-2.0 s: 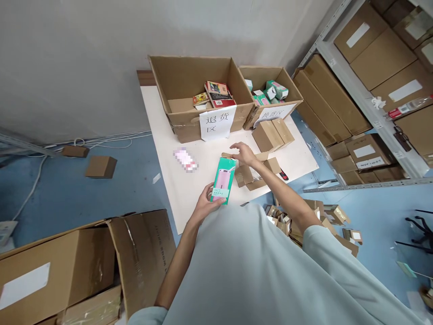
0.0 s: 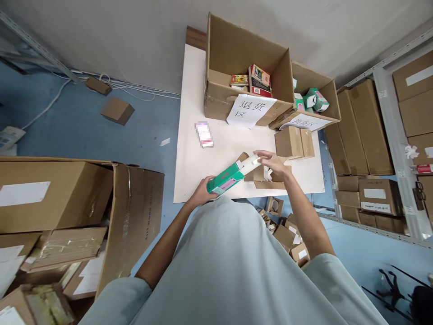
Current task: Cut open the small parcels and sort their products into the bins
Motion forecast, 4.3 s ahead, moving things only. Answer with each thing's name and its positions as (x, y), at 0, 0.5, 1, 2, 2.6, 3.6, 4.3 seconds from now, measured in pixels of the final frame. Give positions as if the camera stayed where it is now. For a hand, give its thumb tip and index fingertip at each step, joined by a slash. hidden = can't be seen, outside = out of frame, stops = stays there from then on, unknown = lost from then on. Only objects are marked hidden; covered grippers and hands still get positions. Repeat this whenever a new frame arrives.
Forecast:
green and pink product box: (226, 179) (226, 172) (232, 169) stops
white bottle: (249, 165) (271, 149) (286, 152) (311, 148) (298, 143) (293, 146) (273, 148)
left hand: (218, 195)/(216, 177) (228, 179)/(219, 174) (272, 161)/(274, 163) (304, 157)/(294, 160) (301, 159)/(284, 153) (288, 155)/(283, 160) (267, 164)/(262, 151)
right hand: (257, 161)/(254, 154) (290, 136)/(286, 130) (310, 132)/(294, 125) (334, 127)/(309, 122) (320, 122)/(303, 116) (312, 119)/(290, 117) (284, 132)/(276, 130)

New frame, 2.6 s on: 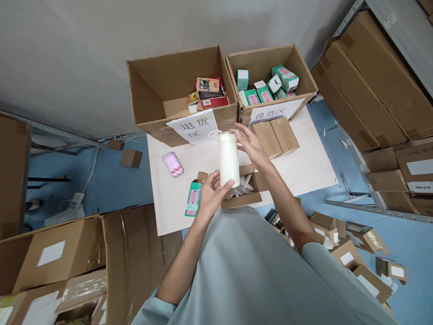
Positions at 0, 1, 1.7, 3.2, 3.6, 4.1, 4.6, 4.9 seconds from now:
green and pink product box: (195, 198) (195, 198) (195, 198) (196, 180) (186, 196) stops
white bottle: (229, 160) (217, 168) (214, 169) (205, 162) (196, 168) (198, 175) (197, 176) hidden
left hand: (234, 180)/(225, 172) (205, 185)/(221, 183) (214, 188)/(205, 175) (201, 186)/(208, 182) (203, 189)/(209, 184) (201, 190)/(207, 185) (202, 191)/(204, 179) (199, 192)/(202, 177)
right hand: (234, 130)/(229, 122) (218, 131)/(207, 133) (209, 152)/(215, 145) (207, 143)/(213, 136) (190, 159)/(201, 146) (195, 161)/(208, 159) (193, 175)/(200, 171) (196, 181)/(198, 184)

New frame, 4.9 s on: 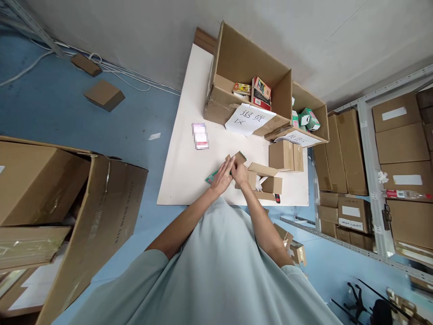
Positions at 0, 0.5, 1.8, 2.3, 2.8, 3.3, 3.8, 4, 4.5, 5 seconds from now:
green and pink product box: (222, 172) (222, 172) (221, 169) (235, 160) (264, 159) (274, 169) (278, 169) (277, 164) (309, 113) (295, 114)
left hand: (231, 173)/(239, 162) (231, 175)/(238, 168) (223, 173)/(221, 166) (248, 142)/(236, 138) (292, 143)/(280, 141) (316, 149)/(302, 152) (318, 155)/(308, 151) (315, 151)/(305, 145) (335, 149)/(328, 136) (252, 178)/(238, 174)
right hand: (232, 163)/(231, 166) (242, 165)/(243, 162) (228, 173)/(228, 168) (243, 180)/(249, 171) (288, 181)/(287, 173) (306, 183)/(296, 182) (312, 182)/(300, 181) (315, 179)/(304, 175) (333, 133)/(326, 134) (284, 183)/(275, 183)

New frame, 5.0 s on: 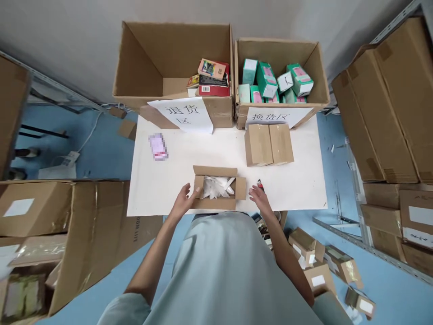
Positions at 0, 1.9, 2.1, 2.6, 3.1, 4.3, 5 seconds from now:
open cardboard parcel with white packing: (217, 189) outside outside hidden hidden hidden hidden
small taped cardboard parcel: (258, 145) (258, 145) (258, 145) (258, 145) (258, 145) (256, 144) (254, 158)
left hand: (200, 186)/(192, 182) outside outside (276, 301)/(273, 287) (242, 234)/(240, 223) (241, 155)/(242, 151) (249, 148)/(252, 142)

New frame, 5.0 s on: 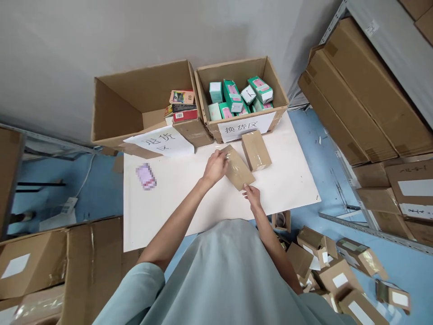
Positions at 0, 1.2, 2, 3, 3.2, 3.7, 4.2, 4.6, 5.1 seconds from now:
small taped cardboard parcel: (237, 168) (198, 208) (201, 208) (213, 199) (208, 201) (189, 204) (206, 203) (208, 205) (203, 205)
left hand: (226, 161)/(229, 154) (176, 219)/(181, 209) (183, 226)/(181, 213) (201, 221)/(196, 203) (195, 219)/(188, 203) (172, 215)/(172, 210) (186, 211)/(186, 211) (191, 203)/(189, 199) (259, 173)/(253, 163)
right hand: (243, 181)/(244, 189) (206, 211)/(217, 198) (211, 212)/(222, 197) (232, 196)/(234, 197) (223, 199)/(226, 195) (194, 212)/(194, 205) (224, 200)/(226, 198) (235, 191)/(236, 188) (263, 160)/(265, 157)

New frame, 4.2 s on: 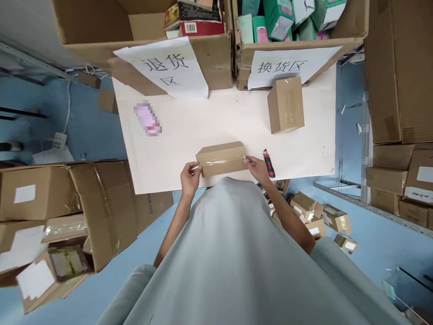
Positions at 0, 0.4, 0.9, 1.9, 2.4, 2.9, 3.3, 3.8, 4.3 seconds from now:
small taped cardboard parcel: (222, 159) (223, 161) (219, 160) (225, 161) (222, 162) (204, 164) stops
small taped cardboard parcel: (286, 105) (286, 105) (285, 107) (264, 100) stops
red and black utility knife: (269, 163) (269, 163) (269, 163) (268, 160) (250, 161) (226, 162) (180, 175) (177, 174) (176, 172)
left hand: (201, 164)/(198, 164) (206, 157)/(203, 152) (287, 134)/(279, 122) (216, 158)/(208, 148) (204, 170)/(202, 160) (185, 173)/(187, 164) (188, 170)/(189, 163) stops
right hand: (243, 158)/(242, 157) (257, 151)/(255, 148) (292, 120)/(292, 118) (264, 164)/(274, 154) unknown

